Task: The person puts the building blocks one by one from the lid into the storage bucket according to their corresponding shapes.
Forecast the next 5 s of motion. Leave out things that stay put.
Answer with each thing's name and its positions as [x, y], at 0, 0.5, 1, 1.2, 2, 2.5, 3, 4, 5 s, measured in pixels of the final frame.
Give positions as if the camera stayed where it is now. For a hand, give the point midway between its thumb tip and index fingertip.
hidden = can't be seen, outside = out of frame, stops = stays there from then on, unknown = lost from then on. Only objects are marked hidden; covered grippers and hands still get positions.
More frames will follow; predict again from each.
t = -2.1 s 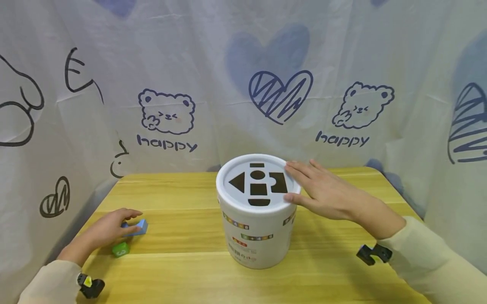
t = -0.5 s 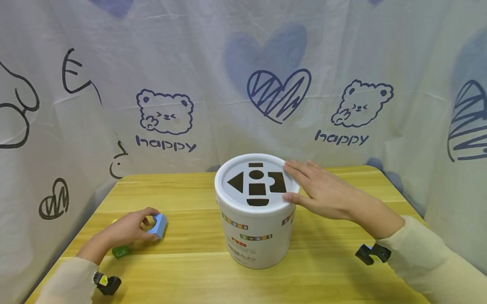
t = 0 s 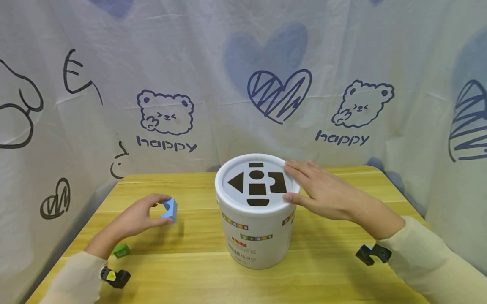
light blue arch block: [170, 210] [180, 197] [190, 178] [200, 172] [257, 163] [273, 169] [280, 178] hidden hidden
left hand: [175, 206] [186, 195] [196, 176] [206, 172] [259, 166] [273, 170] [278, 176] [239, 171] [177, 191]

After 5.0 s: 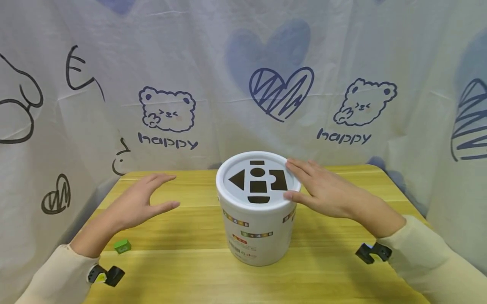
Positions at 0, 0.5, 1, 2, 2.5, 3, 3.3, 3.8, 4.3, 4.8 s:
green rectangular block: [122, 246] [122, 246] [122, 246] [121, 246] [137, 236] [154, 221] [161, 208] [177, 182] [208, 166] [235, 154]
left hand: [179, 188] [156, 212] [144, 229] [136, 239] [150, 227] [166, 213] [172, 202] [186, 179] [216, 164] [242, 155]

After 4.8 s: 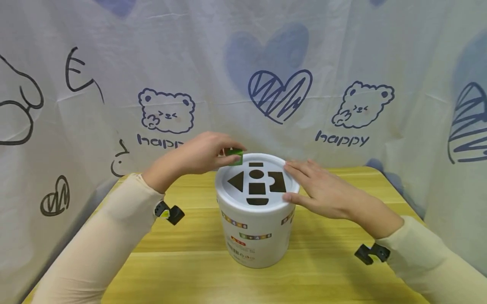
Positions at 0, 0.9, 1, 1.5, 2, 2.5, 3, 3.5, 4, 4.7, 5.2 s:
green rectangular block: [234, 156] [256, 157] [257, 159] hidden hidden hidden hidden hidden hidden hidden hidden
left hand: [242, 157] [259, 157] [260, 159] [261, 162] [248, 155] [223, 156] [192, 159] [161, 183] [135, 200] [130, 215] [127, 221]

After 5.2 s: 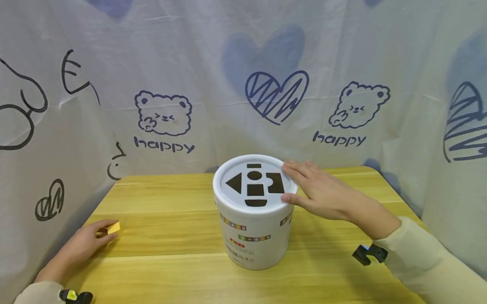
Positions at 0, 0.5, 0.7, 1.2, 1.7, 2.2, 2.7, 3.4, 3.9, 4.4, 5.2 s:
yellow cube block: [114, 229] [124, 226] [129, 222] [142, 212] [155, 202] [170, 186] [204, 172] [250, 175] [257, 184] hidden hidden
left hand: [125, 224] [134, 221] [139, 217] [151, 207] [162, 198] [178, 183] [209, 171] [252, 174] [258, 183] [255, 184] [227, 175]

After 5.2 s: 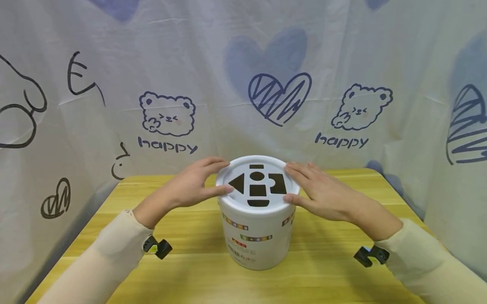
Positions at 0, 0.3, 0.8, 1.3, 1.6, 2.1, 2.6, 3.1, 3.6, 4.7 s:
light blue rectangular block: hidden hidden [364, 253] [364, 253] [364, 253] [364, 253] [364, 253] [364, 253] [364, 253] [338, 230]
right hand: [281, 180] [281, 181] [281, 180] [286, 182] [297, 184] [321, 199] [338, 223] [351, 241] [355, 248] [331, 226]

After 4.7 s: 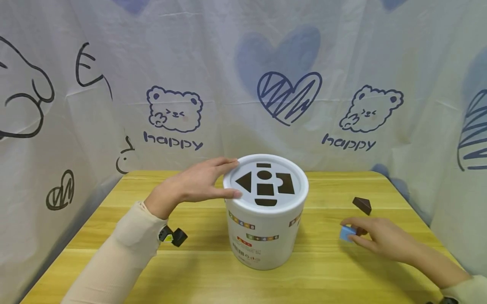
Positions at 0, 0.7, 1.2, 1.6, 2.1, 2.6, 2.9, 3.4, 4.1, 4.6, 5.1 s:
light blue rectangular block: [348, 233] [330, 201] [320, 179] [308, 161] [285, 150] [264, 155] [262, 161] hidden hidden hidden hidden
right hand: [337, 228] [321, 201] [311, 180] [300, 161] [276, 153] [258, 156] [258, 162] [274, 158] [314, 169] [342, 187] [362, 207]

